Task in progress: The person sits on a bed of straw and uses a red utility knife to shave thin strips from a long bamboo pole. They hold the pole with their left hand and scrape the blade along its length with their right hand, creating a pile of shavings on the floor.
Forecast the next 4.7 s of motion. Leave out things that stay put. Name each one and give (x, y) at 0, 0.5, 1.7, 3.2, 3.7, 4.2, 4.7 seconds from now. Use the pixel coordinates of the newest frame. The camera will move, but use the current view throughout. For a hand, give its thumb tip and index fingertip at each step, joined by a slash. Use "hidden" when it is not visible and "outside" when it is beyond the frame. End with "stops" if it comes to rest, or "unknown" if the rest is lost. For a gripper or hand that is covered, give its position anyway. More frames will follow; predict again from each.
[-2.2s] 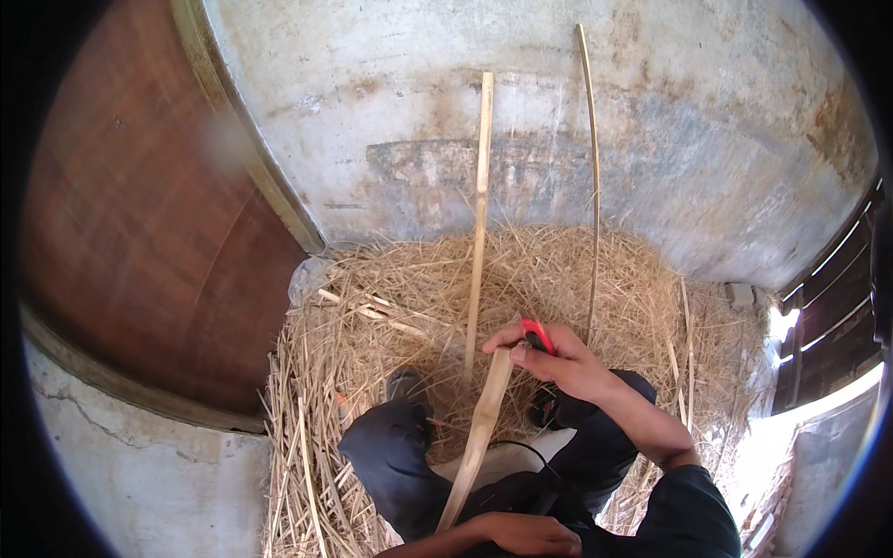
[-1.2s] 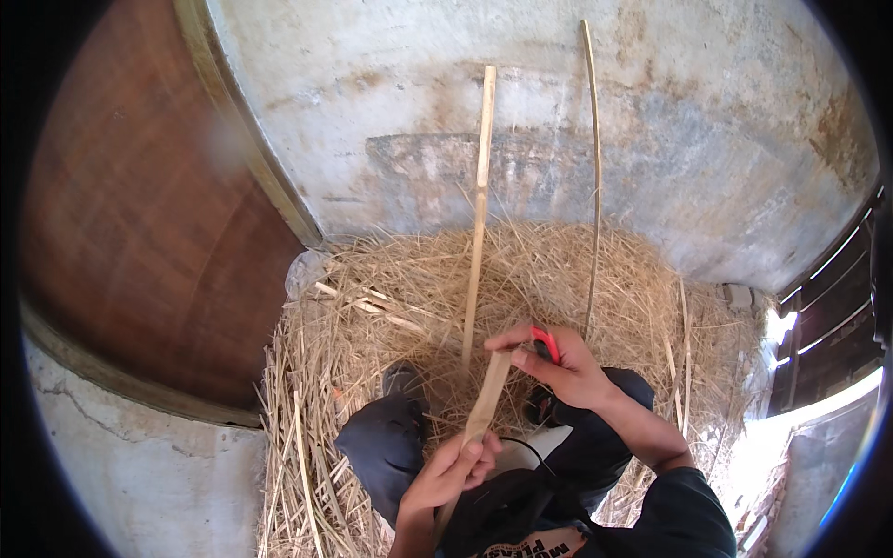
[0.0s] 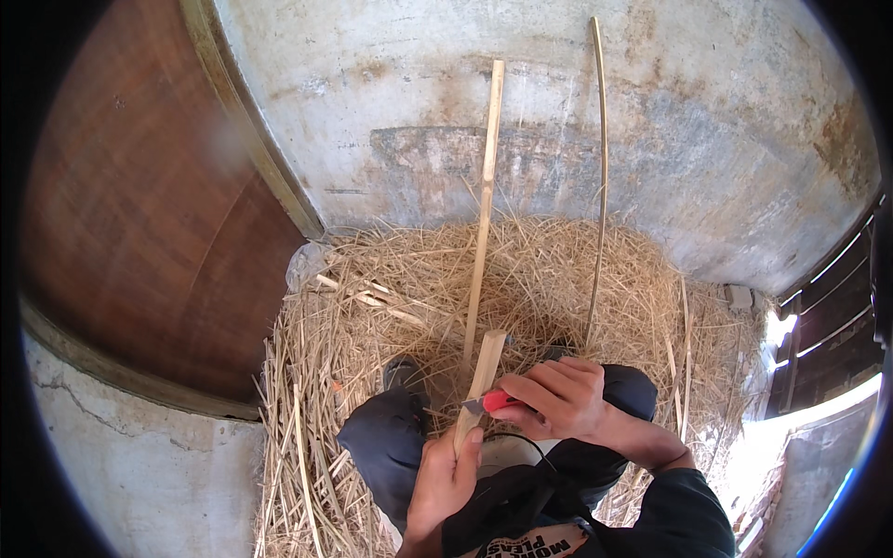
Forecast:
wide bamboo strip: (472, 407) (473, 425) (482, 440) (468, 425) (478, 417) (481, 424) (456, 418)
red utility knife: (505, 402) (568, 342) (635, 298) (582, 360) (521, 422) (566, 360) (561, 361)
left hand: (475, 430)/(476, 454) (474, 452)/(474, 454) (479, 464)/(473, 462) (461, 451)/(452, 457) (475, 442)/(465, 435) (480, 459)/(474, 460) (426, 424)/(462, 464)
right hand: (493, 408)/(508, 380) (547, 351)/(555, 331) (591, 307)/(600, 296) (561, 362)/(570, 343) (501, 436)/(514, 406) (550, 367)/(559, 346) (536, 374)/(521, 348)

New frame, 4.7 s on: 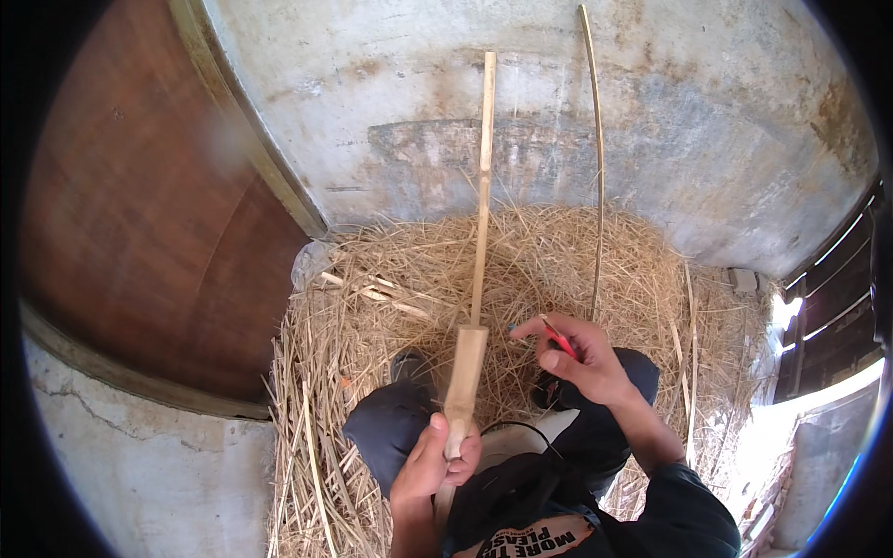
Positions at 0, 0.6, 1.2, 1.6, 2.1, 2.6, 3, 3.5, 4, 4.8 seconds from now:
wide bamboo strip: (459, 405) (500, 400) (493, 396) (490, 393) (495, 404) (491, 394) (501, 413) (489, 399) (489, 395) (482, 406)
red utility knife: (561, 343) (557, 342) (529, 395) (527, 390) (572, 339) (523, 396) (587, 297) (521, 405) (516, 402) (533, 403)
left hand: (430, 410)/(467, 450) (491, 409)/(513, 421) (490, 414)/(498, 417) (485, 413)/(489, 416) (492, 425)/(491, 423) (490, 417)/(485, 410) (497, 434)/(488, 429) (492, 426)/(486, 417) (491, 423)/(482, 416) (485, 430)/(479, 424)
right hand: (536, 356)/(521, 332) (519, 361)/(507, 341) (518, 407)/(529, 378) (514, 398)/(527, 374) (552, 339)/(562, 319) (512, 405)/(521, 380) (554, 315)/(566, 299) (508, 416)/(518, 389) (503, 412)/(516, 384) (517, 407)/(529, 384)

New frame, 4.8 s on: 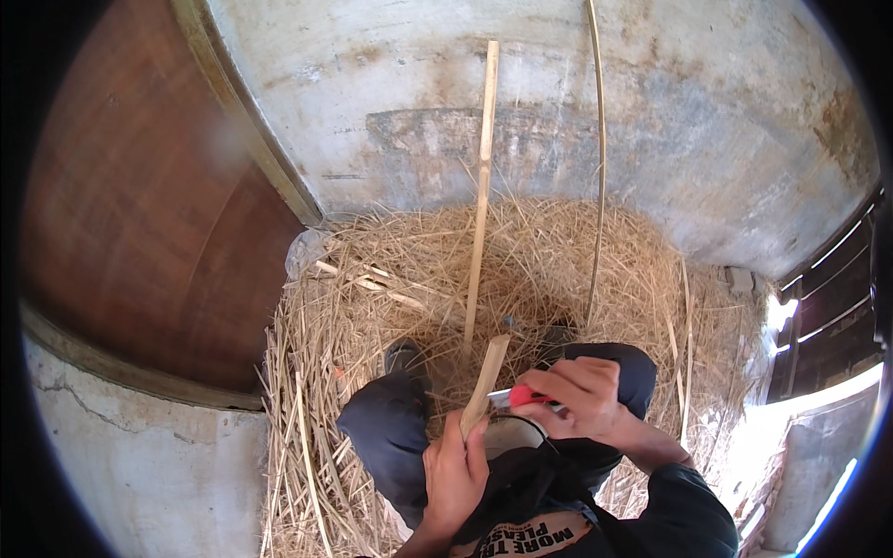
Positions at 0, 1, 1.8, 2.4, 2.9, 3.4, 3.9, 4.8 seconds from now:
wide bamboo strip: (479, 400) (491, 410) (485, 396) (494, 409) (487, 407) (484, 408) (500, 427) (487, 408)
red utility knife: (532, 398) (606, 316) (514, 412) (583, 315) (528, 400) (524, 407) (631, 304) (536, 393)
left hand: (481, 425)/(476, 418) (489, 435)/(484, 425) (482, 429)/(474, 411) (491, 435)/(482, 426) (479, 438)/(478, 421) (482, 434)/(473, 415) (493, 452)/(485, 433) (488, 439)/(471, 418)
right hand: (515, 402)/(528, 378) (573, 320)/(585, 305) (500, 421)/(511, 395) (564, 325)/(577, 306) (515, 410)/(524, 385) (507, 418)/(519, 393) (582, 310)/(591, 298) (518, 405)/(534, 375)

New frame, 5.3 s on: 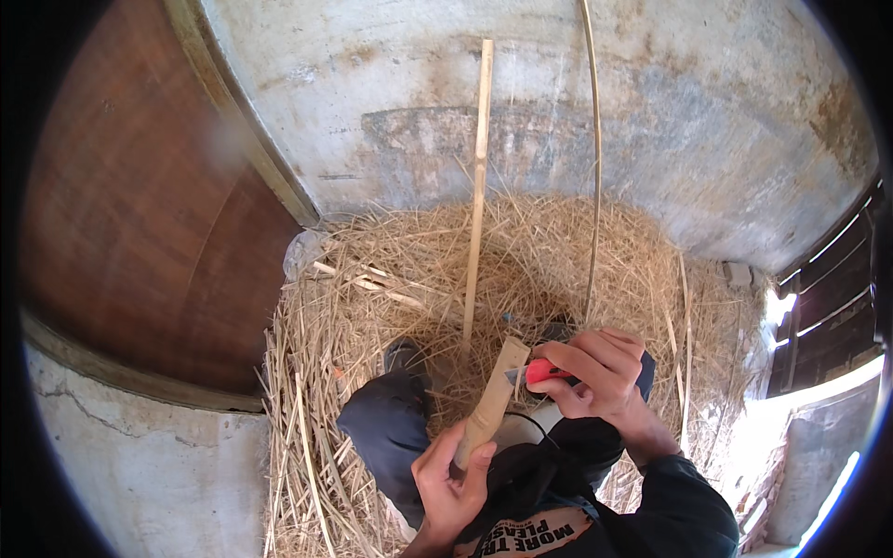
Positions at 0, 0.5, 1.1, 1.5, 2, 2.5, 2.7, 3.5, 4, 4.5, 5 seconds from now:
wide bamboo strip: (488, 409) (482, 415) (490, 418) (497, 437) (487, 404) (487, 407) (487, 407) (470, 405) (471, 400) (484, 415) (477, 400)
red utility knife: (550, 372) (554, 388) (552, 385) (674, 260) (538, 398) (535, 395) (540, 385) (538, 385) (512, 399) (582, 296) (511, 407)
left hand: (490, 442)/(475, 421) (479, 443)/(465, 420) (493, 447)/(474, 423) (492, 460)/(479, 438) (485, 437)/(475, 412) (486, 438)/(473, 413) (482, 440)/(470, 415) (460, 439)/(472, 419) (470, 434)/(458, 408) (480, 448)/(466, 426) (469, 438)/(471, 416)
right hand: (538, 367)/(557, 339) (534, 396)/(550, 367) (526, 399)/(545, 367) (631, 275)/(639, 263) (514, 408)/(529, 380) (515, 404)/(532, 375) (517, 397)/(537, 367) (513, 395)/(528, 366) (497, 410)/(508, 379) (560, 314)/(566, 296) (496, 419)/(505, 391)

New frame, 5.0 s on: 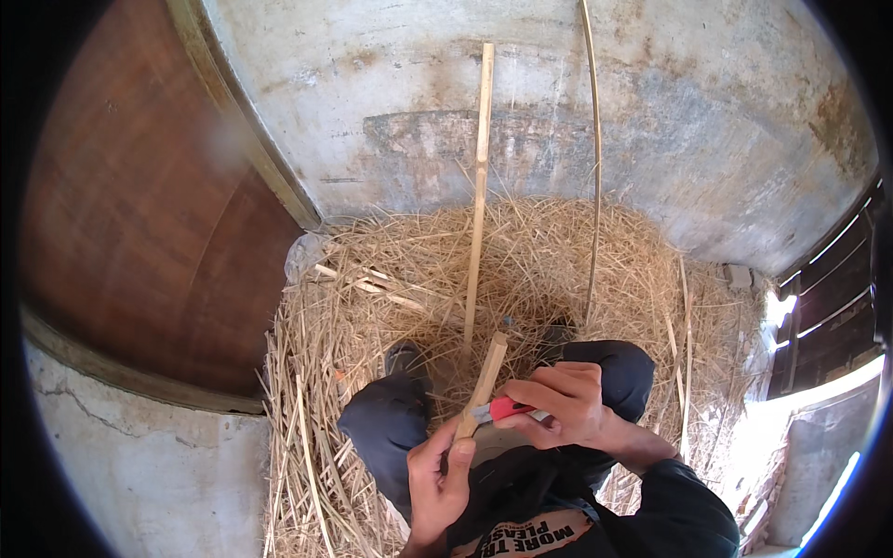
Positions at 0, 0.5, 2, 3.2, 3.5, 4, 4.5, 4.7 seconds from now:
wide bamboo strip: (479, 400) (476, 399) (459, 385) stops
red utility knife: (512, 407) (511, 397) (508, 232) (518, 248) (521, 246) (523, 248) (519, 241) (515, 241)
left hand: (471, 437)/(472, 416) (470, 438)/(469, 418) (449, 351)/(459, 334) (610, 454)/(604, 450) (611, 453)/(610, 448) (623, 417)/(631, 411) (528, 346)/(533, 328) (544, 385)/(553, 359)
right hand: (497, 419)/(506, 391) (497, 403)/(513, 374) (477, 250)/(459, 263) (488, 234)/(471, 253) (488, 235)/(470, 254) (488, 237)/(470, 257) (480, 250)/(465, 268) (477, 249)/(463, 268)

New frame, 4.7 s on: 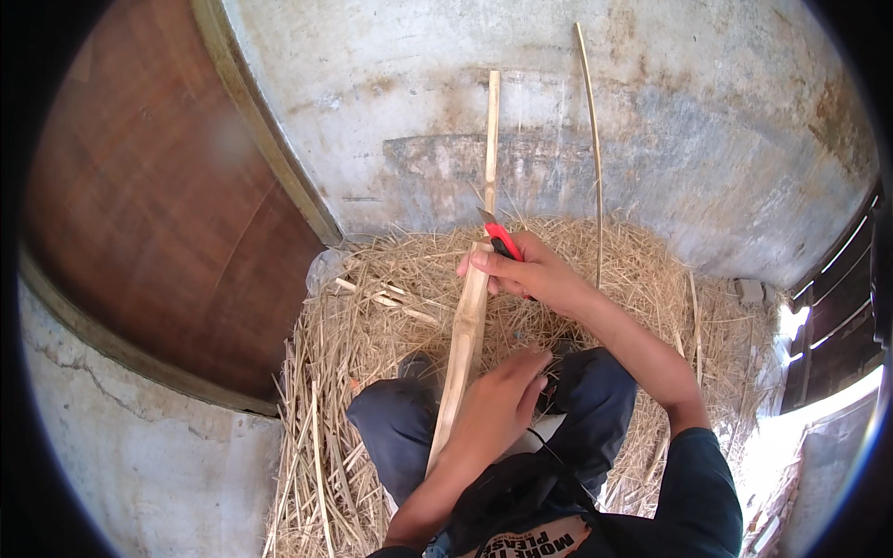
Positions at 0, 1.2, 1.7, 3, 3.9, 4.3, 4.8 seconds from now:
wide bamboo strip: (455, 379) (536, 293) (519, 270) (542, 275) (526, 260) stops
red utility knife: (507, 248) (619, 80) (610, 176) (576, 260) (510, 393) stops
left hand: (538, 384)/(546, 360) (469, 453)/(486, 441) (458, 424)/(433, 383) (492, 408)/(468, 376) (485, 410)/(468, 381) (482, 409)/(462, 381) (482, 413)/(463, 387)
right hand: (472, 255)/(462, 273) (605, 43)/(578, 52) (608, 131)/(579, 128) (556, 231)/(532, 215) (500, 409)/(506, 373) (496, 409)/(504, 375) (498, 402)/(508, 373)

